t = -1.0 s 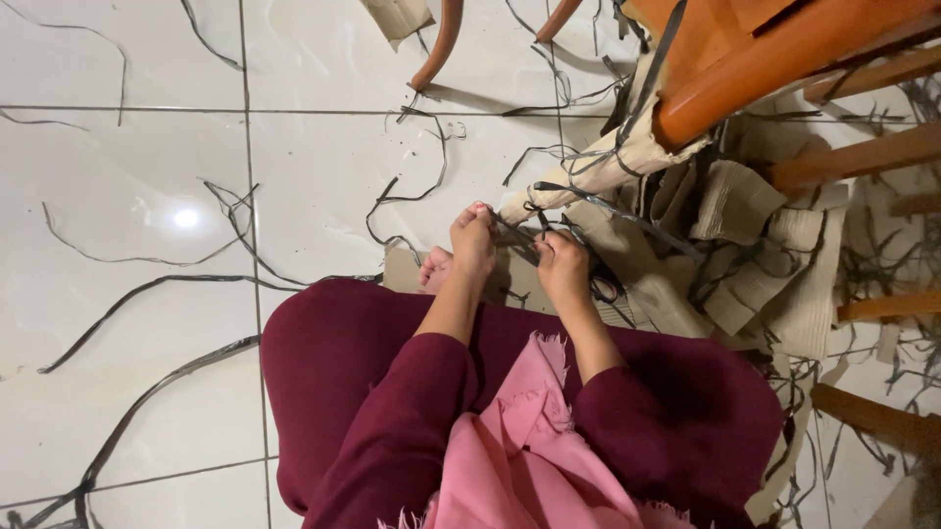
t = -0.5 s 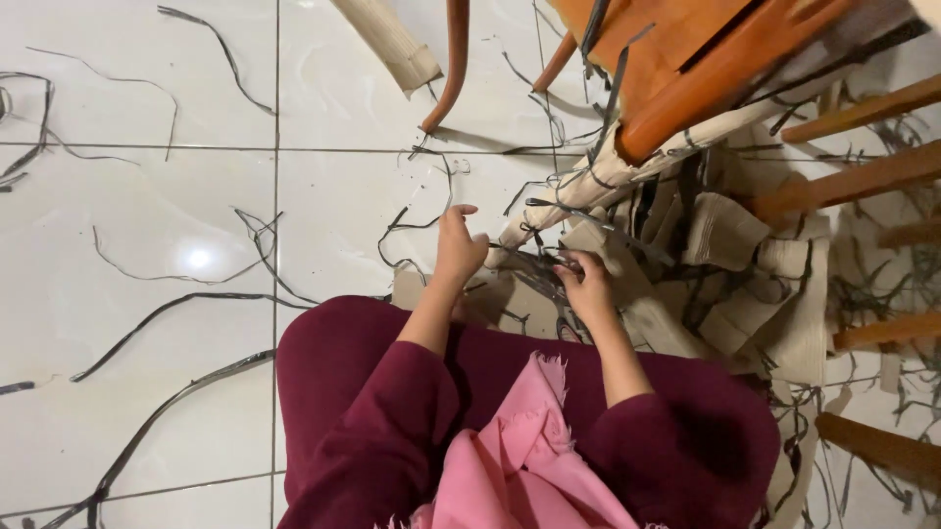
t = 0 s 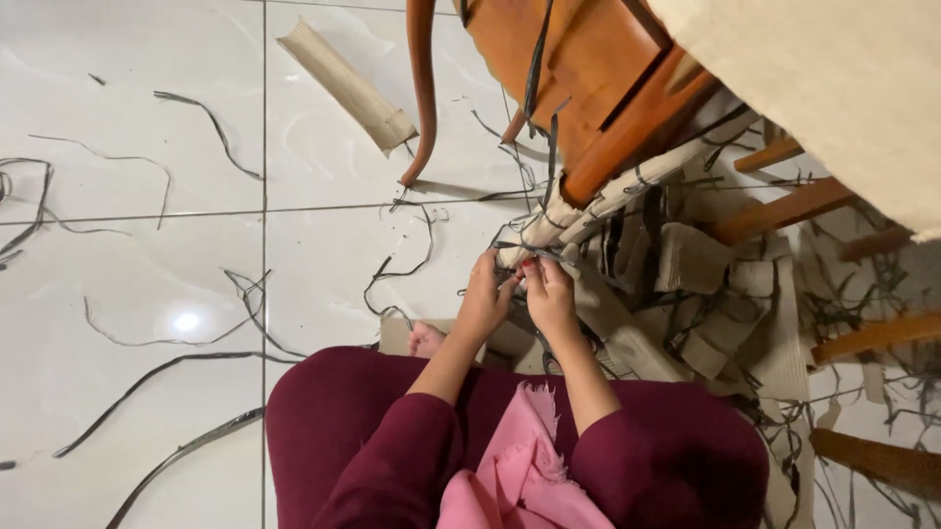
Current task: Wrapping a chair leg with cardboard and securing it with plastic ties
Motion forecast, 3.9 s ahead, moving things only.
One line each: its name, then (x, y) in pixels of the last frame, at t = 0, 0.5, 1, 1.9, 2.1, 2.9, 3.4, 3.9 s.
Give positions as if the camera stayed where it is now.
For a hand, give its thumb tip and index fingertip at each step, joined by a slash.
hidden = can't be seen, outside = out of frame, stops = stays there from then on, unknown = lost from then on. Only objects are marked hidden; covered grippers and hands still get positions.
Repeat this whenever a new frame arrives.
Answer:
wooden furniture piece with cardboard-wrapped legs: (603, 96) (580, 85) (525, 78) (554, 28) (549, 41) (617, 45) (566, 40) (539, 45)
left hand: (516, 279)/(503, 251) (505, 274)/(503, 241) (465, 268)/(462, 248) (423, 243)/(389, 220) (399, 243)/(390, 228) (418, 205)/(418, 203) (398, 154)/(389, 137) (532, 291)/(497, 224)
right hand: (526, 261)/(523, 268) (521, 261)/(518, 273) (474, 256)/(472, 264) (566, 240)/(591, 241) (566, 213)/(592, 194) (584, 242)/(603, 222) (521, 233)/(530, 219) (502, 247)/(525, 212)

